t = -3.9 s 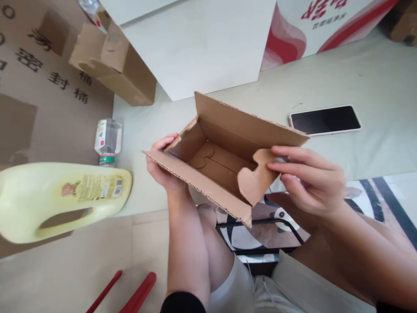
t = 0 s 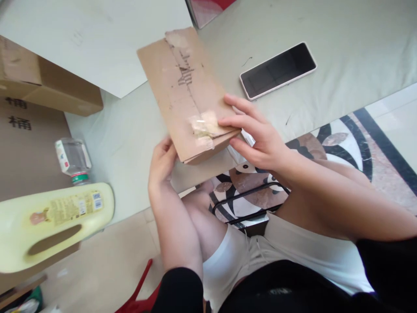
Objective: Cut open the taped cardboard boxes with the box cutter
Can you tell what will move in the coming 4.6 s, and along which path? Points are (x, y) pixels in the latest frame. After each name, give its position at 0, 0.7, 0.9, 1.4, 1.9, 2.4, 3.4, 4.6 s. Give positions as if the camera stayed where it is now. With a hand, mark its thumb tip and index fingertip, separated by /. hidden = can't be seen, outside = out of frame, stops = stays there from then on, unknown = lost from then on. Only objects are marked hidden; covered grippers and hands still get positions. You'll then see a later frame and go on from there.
small brown cardboard box: (188, 94) (171, 104) (170, 106) (174, 106) (169, 109) (167, 110) (168, 109) (166, 113)
white box cutter: (248, 138) (248, 138) (248, 138) (236, 127) (232, 142) (224, 167) (246, 164) (267, 138)
left hand: (177, 138)/(176, 136) (182, 158)/(189, 146) (179, 158)/(186, 148) (184, 151)/(185, 145) (183, 161)/(190, 151) (185, 163)/(189, 152) (184, 160)/(190, 153) (174, 163)/(152, 143)
right hand: (229, 143)/(215, 125) (224, 152)/(206, 139) (236, 133)/(225, 114) (241, 129)/(229, 119) unknown

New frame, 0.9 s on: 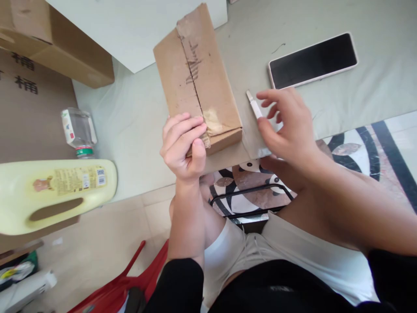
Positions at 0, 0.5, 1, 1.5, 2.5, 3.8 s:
white box cutter: (256, 110) (262, 115) (262, 128) (262, 151) (288, 151) (313, 124)
left hand: (199, 140)/(203, 132) (201, 135)/(203, 129) (204, 142)/(208, 135) (207, 145)/(208, 135) (205, 142)/(210, 136) (194, 143)/(172, 119)

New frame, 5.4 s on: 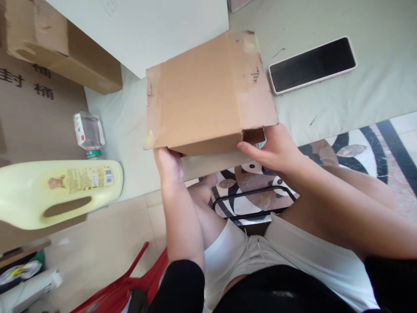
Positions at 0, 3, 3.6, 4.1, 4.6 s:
left hand: (154, 127)/(170, 124) (131, 127)/(133, 132) (130, 133)/(131, 138) (125, 141)/(125, 145) (115, 146)/(114, 151)

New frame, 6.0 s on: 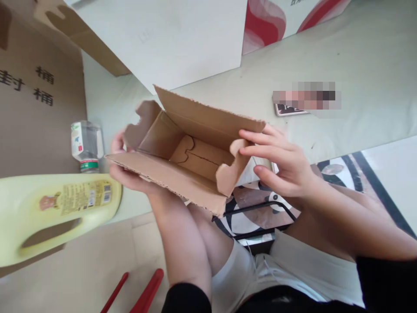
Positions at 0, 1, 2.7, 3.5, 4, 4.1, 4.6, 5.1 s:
small brown cardboard box: (189, 150) (212, 150) (221, 113) (217, 113) (222, 112) (223, 112) (225, 109) (225, 109)
white box cutter: (273, 149) (273, 149) (273, 149) (268, 151) (359, 101) (360, 130) (311, 154) (316, 155)
left hand: (114, 151)/(129, 137) (176, 144)/(182, 126) unknown
right hand: (253, 170)/(237, 160) (274, 170)/(257, 154) (275, 156)/(256, 138) (265, 150)/(260, 134) (323, 119)/(317, 107) (358, 113)/(332, 116) (281, 160)/(288, 143) (289, 149)/(285, 147)

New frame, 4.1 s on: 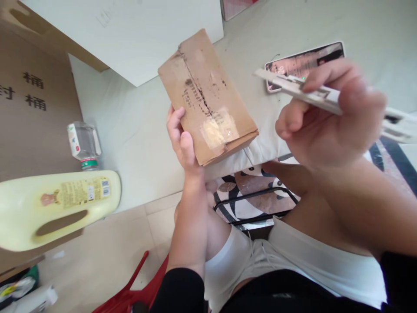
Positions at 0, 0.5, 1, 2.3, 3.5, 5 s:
small brown cardboard box: (207, 97) (208, 95) (208, 94) (216, 93) hidden (215, 83)
white box cutter: (336, 103) (281, 140) (289, 140) (362, 112) (254, 128) (221, 145)
left hand: (184, 132)/(183, 112) (187, 129)/(189, 108) (181, 131)/(189, 105) (213, 159)/(191, 112) unknown
right hand: (326, 78)/(306, 87) (248, 149)/(254, 128) (259, 134)/(256, 133) (360, 86)/(315, 118) (255, 134)/(241, 128) (238, 138)/(240, 113)

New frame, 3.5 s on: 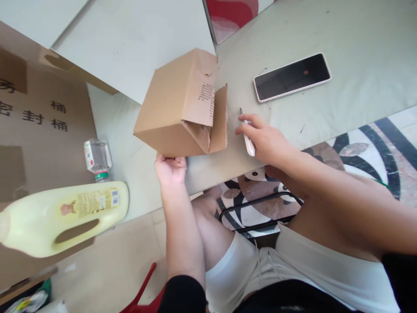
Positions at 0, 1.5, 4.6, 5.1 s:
small brown cardboard box: hidden (208, 100) (186, 119) hidden
white box cutter: (248, 136) (215, 150) stops
right hand: (250, 141)/(237, 136) (233, 146)/(234, 123) (233, 146)/(242, 149) unknown

